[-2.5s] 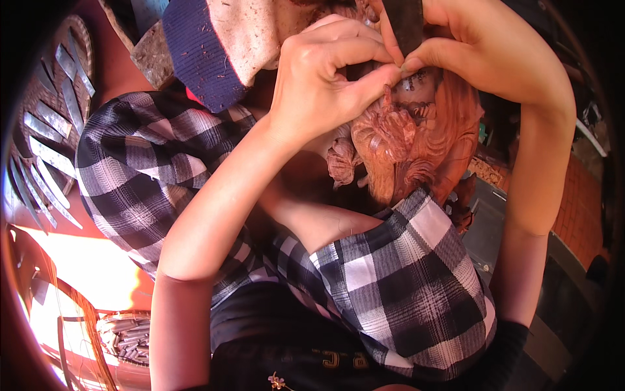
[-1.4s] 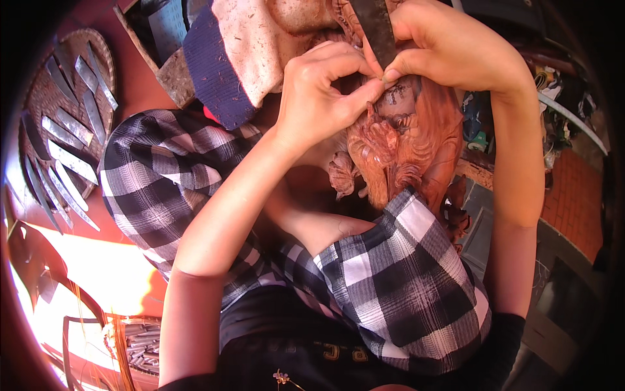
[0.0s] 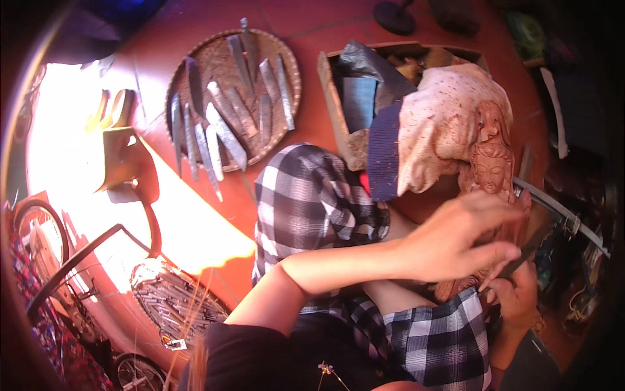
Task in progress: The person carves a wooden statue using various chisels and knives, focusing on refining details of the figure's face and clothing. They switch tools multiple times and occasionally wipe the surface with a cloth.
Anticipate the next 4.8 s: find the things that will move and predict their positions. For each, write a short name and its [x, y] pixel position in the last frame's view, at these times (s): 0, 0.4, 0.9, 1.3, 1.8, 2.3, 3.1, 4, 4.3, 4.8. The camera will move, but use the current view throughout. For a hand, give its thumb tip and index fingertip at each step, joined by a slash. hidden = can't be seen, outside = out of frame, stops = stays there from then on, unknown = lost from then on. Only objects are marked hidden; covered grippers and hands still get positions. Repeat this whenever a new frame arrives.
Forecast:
carved wooden statue: [488, 186] [488, 186] [488, 186] [488, 186] [488, 186] [488, 186] [494, 215] [488, 208] [490, 205] [497, 197]
flat steel carving blade: [513, 254] [234, 29] [223, 123] [210, 154] [210, 154] hidden hidden hidden hidden hidden
left hand: [508, 255]/[516, 222] [255, 30]/[268, 39] [217, 57]/[200, 57] [254, 148]/[259, 135] [239, 115]/[244, 105] [274, 107]/[274, 88] [205, 165]/[201, 154] [252, 186]/[248, 176] [228, 156]/[225, 150] [222, 112]/[219, 111]
right hand: [490, 280]/[493, 274] [426, 312]/[427, 284] [410, 328]/[408, 305] [408, 327]/[406, 304] [418, 323]/[419, 308] [403, 320]/[405, 302] [494, 175]/[493, 131] [499, 184]/[501, 126] [503, 174]/[502, 123] [504, 185]/[503, 133]

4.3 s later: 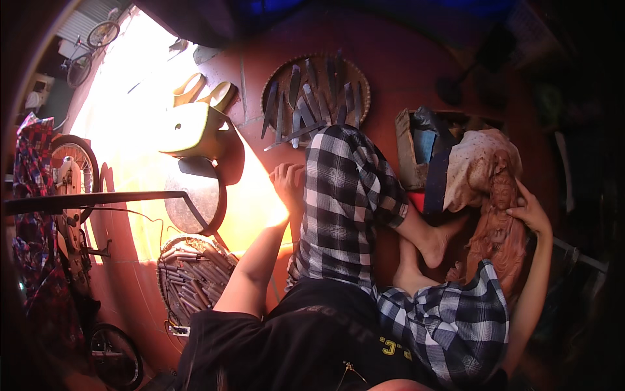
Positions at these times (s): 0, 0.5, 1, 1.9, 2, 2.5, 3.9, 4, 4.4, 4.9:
carved wooden statue: [498, 235] [503, 228] [500, 227] [501, 224] [506, 220] stops
long dark steel chisel: [270, 108] [270, 108] [264, 98] [255, 102] [263, 98] [394, 56] [539, 137] [539, 138] [537, 133] [528, 122]
left hand: [302, 170]/[301, 164] [300, 134]/[297, 133] [265, 104]/[258, 103] [257, 104]/[249, 110] [255, 107]/[247, 113] [349, 92]/[347, 97] [534, 230]/[547, 195] [536, 225]/[547, 190] [535, 221]/[545, 182] [536, 210]/[542, 165]
right hand: [510, 213]/[511, 176] [510, 221]/[512, 183] [509, 223]/[510, 185] [514, 224]/[512, 189] [517, 218]/[515, 184] [527, 147]/[526, 110] [509, 169]/[509, 168] [512, 167]/[511, 168] [513, 163]/[512, 165] [512, 153]/[509, 157]

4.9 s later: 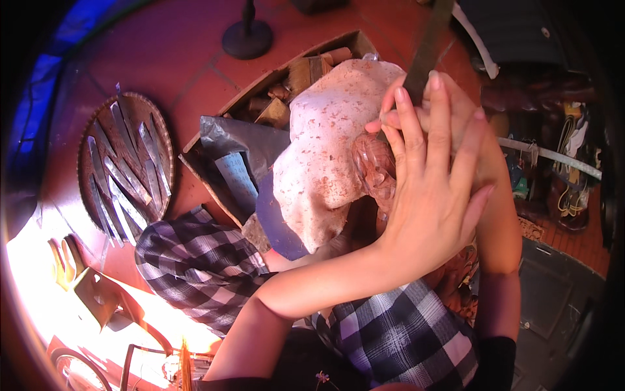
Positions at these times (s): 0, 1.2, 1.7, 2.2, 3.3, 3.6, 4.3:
long dark steel chisel: [425, 59] [502, 96] [511, 108] [445, 35] [403, 58] [412, 66] [393, 94]
black stand with round base: [247, 38] [312, 32] [370, 40] [411, 18] hidden hidden hidden
left hand: [474, 200]/[477, 125] [323, 21]/[316, 8] [377, 37]/[378, 23] [393, 44]/[385, 61] [396, 147]/[380, 142] [397, 144]/[378, 139] [402, 132]/[377, 130]
right hand: [398, 117]/[395, 118] [490, 103]/[468, 112] [493, 117]/[476, 125] [423, 47]/[418, 48] [410, 12]/[386, 37] [419, 13]/[394, 40] outside/[382, 33]

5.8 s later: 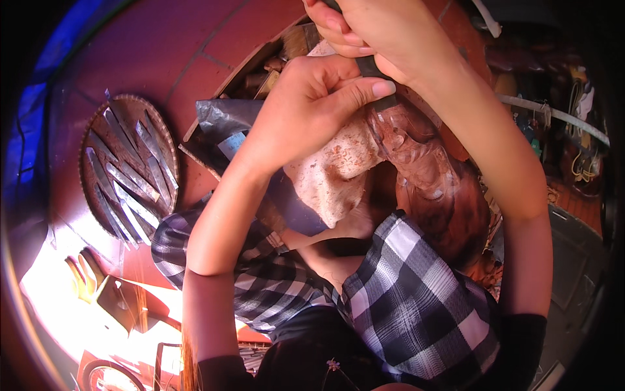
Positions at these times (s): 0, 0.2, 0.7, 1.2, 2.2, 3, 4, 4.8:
long dark steel chisel: [363, 61] [357, 68] [365, 81] [372, 93] [373, 76] [352, 66] [297, 29] outside
left hand: [388, 96]/[362, 116] [393, 106]/[359, 123] [391, 100]/[390, 105] [390, 102]/[400, 90] [393, 99]/[386, 104] [380, 95]/[357, 117] [374, 84]/[363, 109] [356, 55]/[375, 57]
right hand: outside/[301, 16] outside/[294, 26] [259, 6]/[295, 30] [264, 27]/[299, 32] [270, 4]/[300, 33] outside/[273, 28] [247, 15]/[269, 39] outside

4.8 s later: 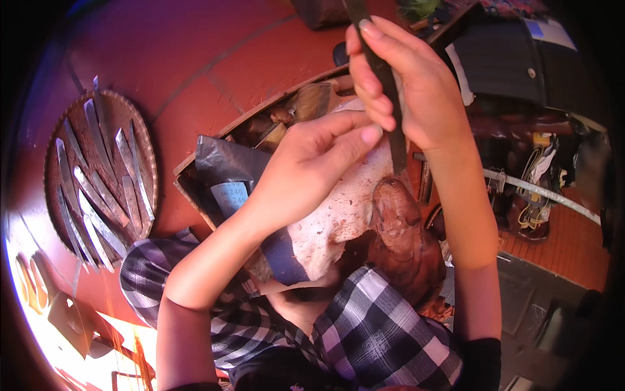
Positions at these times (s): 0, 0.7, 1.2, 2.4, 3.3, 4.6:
long dark steel chisel: [381, 76] [366, 95] [406, 107] [359, 100] [330, 92] [362, 139]
left hand: [379, 140]/[385, 138] [387, 172]/[361, 181] [397, 174]/[373, 178] [395, 167]/[363, 185] [376, 164]/[346, 181] [381, 167]/[361, 168]
right hand: [364, 23]/[342, 49] [367, 38]/[356, 78] [409, 48]/[394, 88] [340, 53]/[340, 96] [297, 53]/[312, 109] [303, 50]/[306, 89]

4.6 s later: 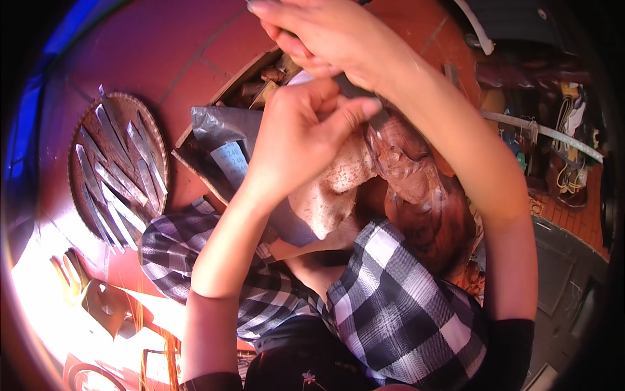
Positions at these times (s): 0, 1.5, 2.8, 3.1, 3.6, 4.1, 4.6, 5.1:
long dark steel chisel: [342, 80] [317, 70] [332, 47] [355, 85] [364, 118] [371, 132] [337, 92] [341, 125]
left hand: [373, 110]/[354, 115] [377, 114]/[364, 126] [376, 123]/[387, 108] [376, 116]/[389, 100] [365, 115]/[375, 102] [363, 119]/[372, 103] [354, 123]/[347, 119] [353, 141]/[344, 133]
right hand: [255, 8]/[269, 43] [252, 44]/[267, 63] [284, 26]/[289, 41] [275, 22]/[284, 44] [272, 42]/[265, 39] [273, 42]/[261, 40] outside/[248, 52] [248, 5]/[272, 58]

